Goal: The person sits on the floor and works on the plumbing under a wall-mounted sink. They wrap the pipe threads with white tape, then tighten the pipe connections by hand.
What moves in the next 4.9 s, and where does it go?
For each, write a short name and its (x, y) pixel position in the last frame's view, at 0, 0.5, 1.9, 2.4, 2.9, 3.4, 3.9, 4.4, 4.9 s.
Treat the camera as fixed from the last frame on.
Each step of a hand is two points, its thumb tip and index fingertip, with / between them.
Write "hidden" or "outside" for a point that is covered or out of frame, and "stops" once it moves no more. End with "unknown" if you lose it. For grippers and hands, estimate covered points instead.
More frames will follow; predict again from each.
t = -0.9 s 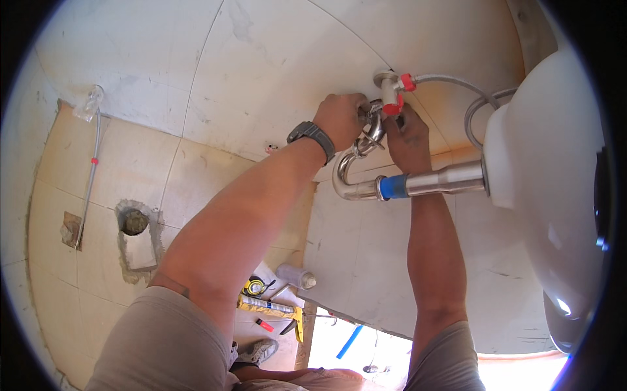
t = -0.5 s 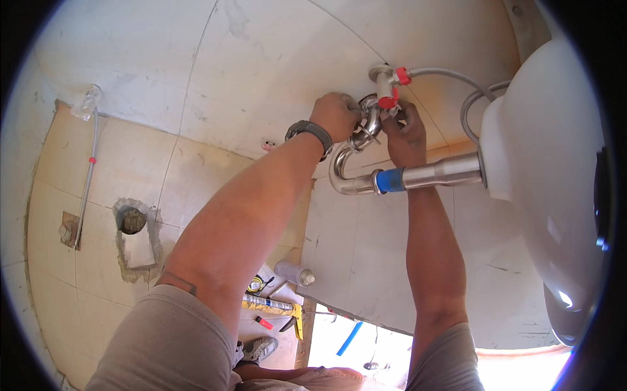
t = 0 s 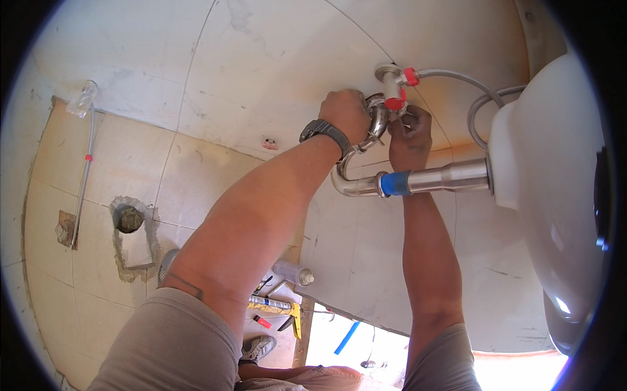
small piece of white tape: (400, 116) (395, 118) (391, 124) (389, 127) (389, 120) (393, 117) (384, 150) hidden hidden
left hand: (359, 112)/(359, 112) (368, 108)/(361, 111) (376, 103)/(360, 113) (373, 102)/(360, 106) (379, 119)/(378, 110) (381, 132)/(379, 112) (363, 132)/(368, 115) (251, 185)/(254, 155) (288, 329)/(289, 283)
right hand: (394, 115)/(400, 108) (393, 118)/(390, 108) (389, 105)/(392, 111) (391, 116)/(391, 117) (389, 122)/(389, 116) (392, 113)/(395, 119) (390, 143)/(384, 138) (374, 353)/(371, 352) (305, 327)/(301, 321)

